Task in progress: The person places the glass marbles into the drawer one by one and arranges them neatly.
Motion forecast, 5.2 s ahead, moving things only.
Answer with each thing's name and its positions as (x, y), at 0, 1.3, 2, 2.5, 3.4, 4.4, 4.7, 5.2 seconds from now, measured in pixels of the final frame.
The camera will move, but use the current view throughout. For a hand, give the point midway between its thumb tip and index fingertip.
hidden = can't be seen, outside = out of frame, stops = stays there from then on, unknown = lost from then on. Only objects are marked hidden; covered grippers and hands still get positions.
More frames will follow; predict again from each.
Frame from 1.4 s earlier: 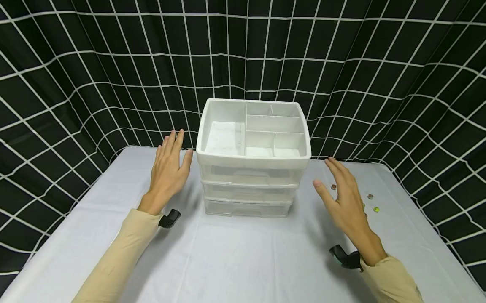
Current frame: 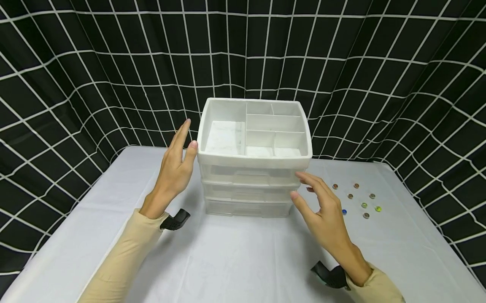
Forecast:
clear plastic drawer: (252, 174) (252, 174) (252, 174) (252, 174) (253, 175) (253, 181) (253, 184) (252, 187)
left hand: (197, 129) (208, 131) stops
right hand: (299, 183) (265, 188) (259, 183) (255, 179) (253, 181) (254, 191) (255, 195) (254, 201)

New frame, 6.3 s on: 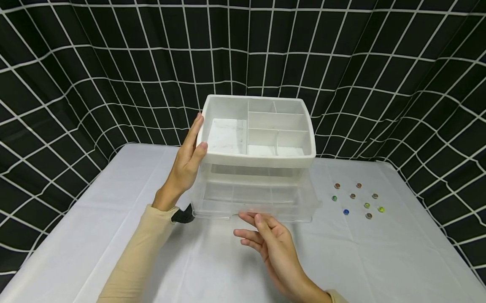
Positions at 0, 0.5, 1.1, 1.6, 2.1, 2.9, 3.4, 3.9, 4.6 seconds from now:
right hand: (255, 215) (255, 217) (251, 222) (260, 230) (293, 218) (339, 196) (351, 192) (350, 190) (342, 192)

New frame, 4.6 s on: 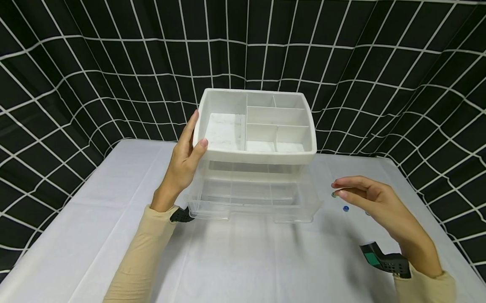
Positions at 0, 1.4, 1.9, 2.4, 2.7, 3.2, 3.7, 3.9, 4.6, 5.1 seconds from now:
blue glass marble: (345, 208) (345, 208) (345, 208) (345, 208) (347, 207) (347, 207) (346, 205) (345, 205) (341, 201) (338, 198)
right hand: (343, 189) (344, 194) (347, 203) (348, 209) (349, 210) (349, 210) (348, 209) (348, 208) (342, 203) (340, 200)

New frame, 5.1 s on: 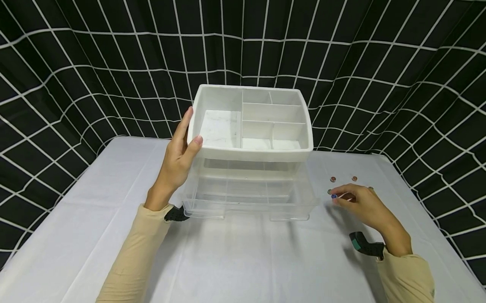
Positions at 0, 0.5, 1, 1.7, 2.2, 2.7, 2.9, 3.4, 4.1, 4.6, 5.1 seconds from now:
blue glass marble: (334, 196) (331, 193) (328, 191) (330, 185) (329, 184) (326, 186) (326, 186) (316, 183) (287, 183) (279, 186) (272, 191)
right hand: (336, 197) (333, 194) (331, 193) (333, 187) (332, 185) (329, 189) (329, 189) (320, 186) (292, 186) (285, 190) (275, 194)

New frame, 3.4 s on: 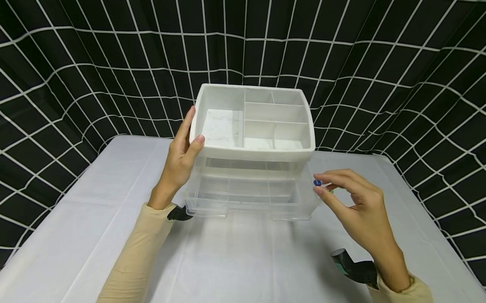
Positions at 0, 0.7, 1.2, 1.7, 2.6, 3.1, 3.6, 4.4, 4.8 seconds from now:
blue glass marble: (317, 183) (289, 182) (281, 186) (274, 190) (270, 194) (239, 199) (239, 199) (239, 199) hidden
right hand: (322, 186) (294, 186) (286, 189) (277, 194) (275, 197) (275, 197) (279, 190) (307, 182) (319, 183)

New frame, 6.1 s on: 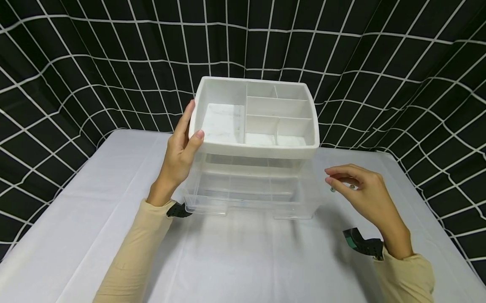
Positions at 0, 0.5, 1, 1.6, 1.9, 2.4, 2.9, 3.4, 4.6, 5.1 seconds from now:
right hand: (331, 178) (332, 178) (334, 179) (335, 184) (336, 186) (336, 189) (336, 191) (336, 194) (338, 190) (338, 188)

